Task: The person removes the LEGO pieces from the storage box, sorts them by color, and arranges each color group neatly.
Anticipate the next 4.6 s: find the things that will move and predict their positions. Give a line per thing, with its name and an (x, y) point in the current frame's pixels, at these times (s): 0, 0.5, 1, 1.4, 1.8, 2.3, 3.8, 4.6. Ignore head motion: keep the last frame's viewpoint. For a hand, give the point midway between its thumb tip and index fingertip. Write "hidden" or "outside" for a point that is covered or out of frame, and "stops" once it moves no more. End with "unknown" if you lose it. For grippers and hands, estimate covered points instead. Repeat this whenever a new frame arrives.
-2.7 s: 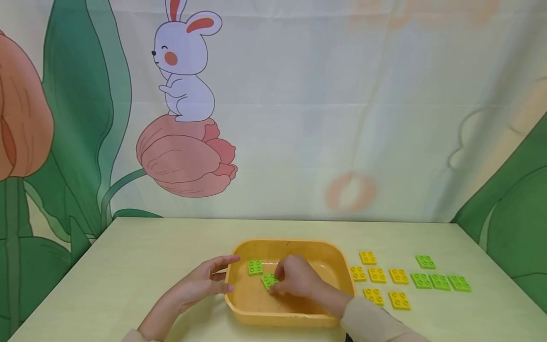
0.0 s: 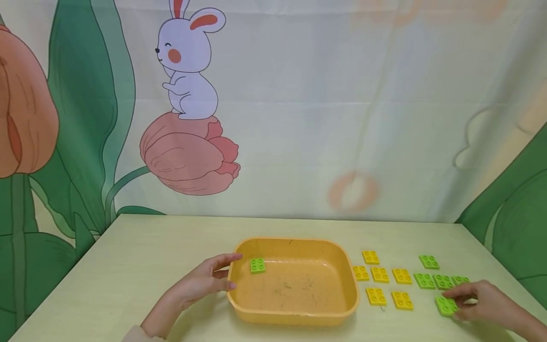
green square LEGO brick: (257, 265) (257, 265) (257, 265) (257, 265) (257, 265) (257, 265) (260, 273) (269, 274)
right hand: (432, 293) (432, 293) (435, 284) (405, 258) (358, 246) (297, 246) (259, 266) (272, 264)

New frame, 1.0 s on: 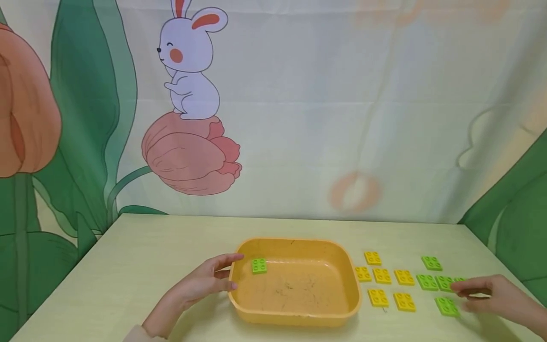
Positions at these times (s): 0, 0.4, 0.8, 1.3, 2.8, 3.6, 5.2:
green square LEGO brick: (259, 266) (259, 266) (259, 266) (259, 266) (262, 273) (270, 275) hidden
right hand: (437, 285) (408, 259) (360, 246) (299, 247) (261, 266) (273, 265) unknown

